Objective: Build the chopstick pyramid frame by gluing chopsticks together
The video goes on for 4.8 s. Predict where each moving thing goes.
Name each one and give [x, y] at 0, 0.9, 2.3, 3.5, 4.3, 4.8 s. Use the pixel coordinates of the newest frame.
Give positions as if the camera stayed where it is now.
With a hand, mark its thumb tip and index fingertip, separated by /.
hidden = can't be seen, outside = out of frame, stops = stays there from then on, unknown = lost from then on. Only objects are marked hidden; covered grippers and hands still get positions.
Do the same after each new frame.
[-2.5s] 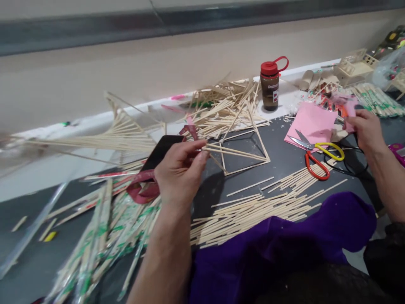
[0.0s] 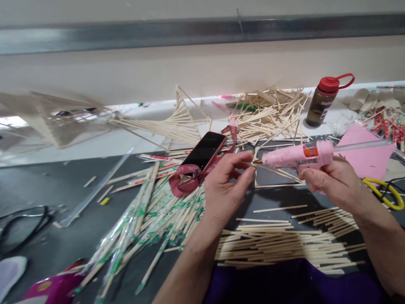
right hand: [297, 171]/[315, 190] [298, 170]/[314, 190] [298, 170]/[315, 190] [300, 168]/[309, 182] [302, 168]/[317, 185] [302, 168]/[316, 185]

